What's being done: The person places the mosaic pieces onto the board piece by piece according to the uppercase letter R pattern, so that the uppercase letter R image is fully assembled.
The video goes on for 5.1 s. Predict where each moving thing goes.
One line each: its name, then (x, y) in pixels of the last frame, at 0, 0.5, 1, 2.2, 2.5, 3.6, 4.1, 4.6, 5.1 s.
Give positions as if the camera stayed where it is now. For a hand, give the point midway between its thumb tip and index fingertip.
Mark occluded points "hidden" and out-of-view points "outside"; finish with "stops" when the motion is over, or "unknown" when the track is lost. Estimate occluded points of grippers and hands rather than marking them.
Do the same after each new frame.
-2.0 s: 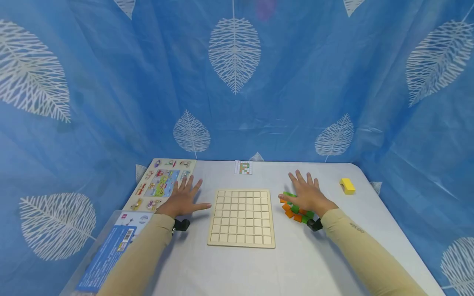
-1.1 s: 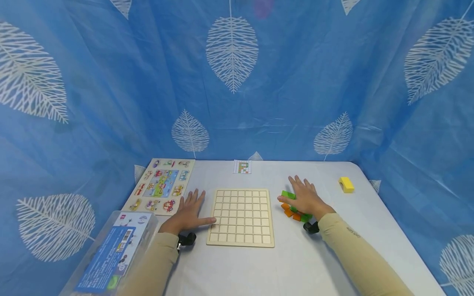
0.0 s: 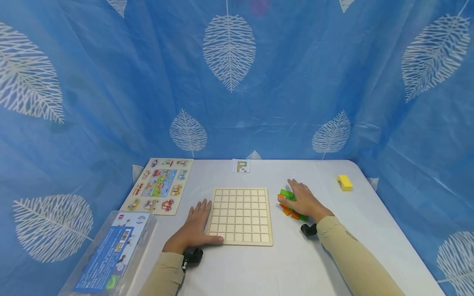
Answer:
right hand: (286, 190) (285, 193) (284, 194) (279, 199) stops

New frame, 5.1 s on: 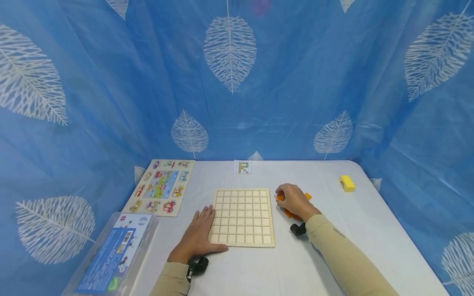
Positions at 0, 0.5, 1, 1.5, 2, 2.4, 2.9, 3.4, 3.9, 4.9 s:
orange square mosaic tile: (280, 197) (277, 196) (272, 196) (266, 197) (259, 199) (252, 200) (245, 201) (240, 201) (236, 200) (234, 199)
right hand: (279, 199) (276, 196) (272, 197) (266, 198) (258, 198) (252, 200) (244, 201) (239, 201) (235, 200) (232, 200)

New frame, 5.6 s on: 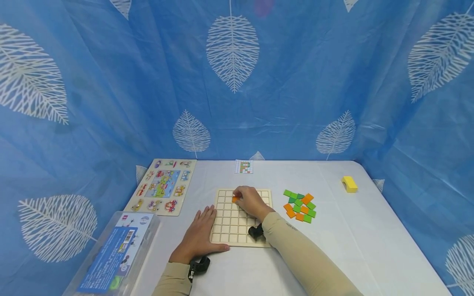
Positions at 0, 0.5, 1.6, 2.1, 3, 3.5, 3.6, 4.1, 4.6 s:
right hand: (235, 199) (238, 198) (250, 196) (262, 193) (276, 188) (281, 188) (282, 188) (285, 190) (287, 192)

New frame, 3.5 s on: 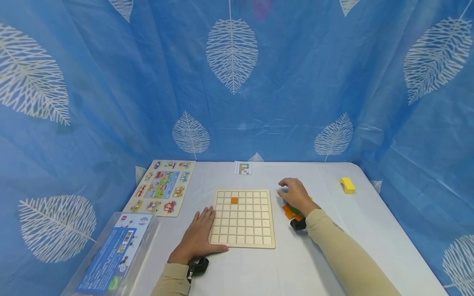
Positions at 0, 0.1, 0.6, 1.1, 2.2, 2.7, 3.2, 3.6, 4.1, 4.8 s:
green square mosaic tile: (286, 194) (286, 194) (286, 194) (286, 194) (286, 194) (284, 193) (281, 194) (275, 194) (271, 194) (264, 195)
right hand: (280, 189) (281, 189) (283, 191) (285, 193) (286, 196) (284, 195) (281, 195) (276, 194) (272, 195) (264, 196)

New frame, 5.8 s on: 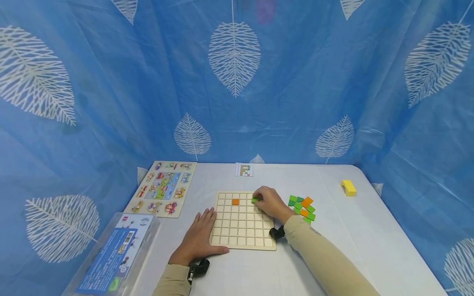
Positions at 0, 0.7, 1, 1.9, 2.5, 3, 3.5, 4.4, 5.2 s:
green square mosaic tile: (255, 200) (248, 202) (246, 202) stops
right hand: (255, 201) (247, 202) (246, 203) (243, 203) (244, 202) (244, 203) (247, 200) (265, 195) (289, 196)

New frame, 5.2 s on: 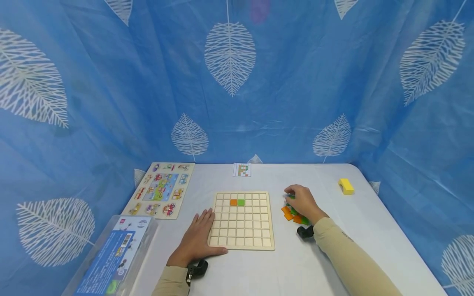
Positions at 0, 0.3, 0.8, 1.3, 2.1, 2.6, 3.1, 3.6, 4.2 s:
right hand: (287, 195) (295, 195) (304, 194) (307, 196) (308, 197) (308, 199) (307, 200) (307, 198) (301, 195)

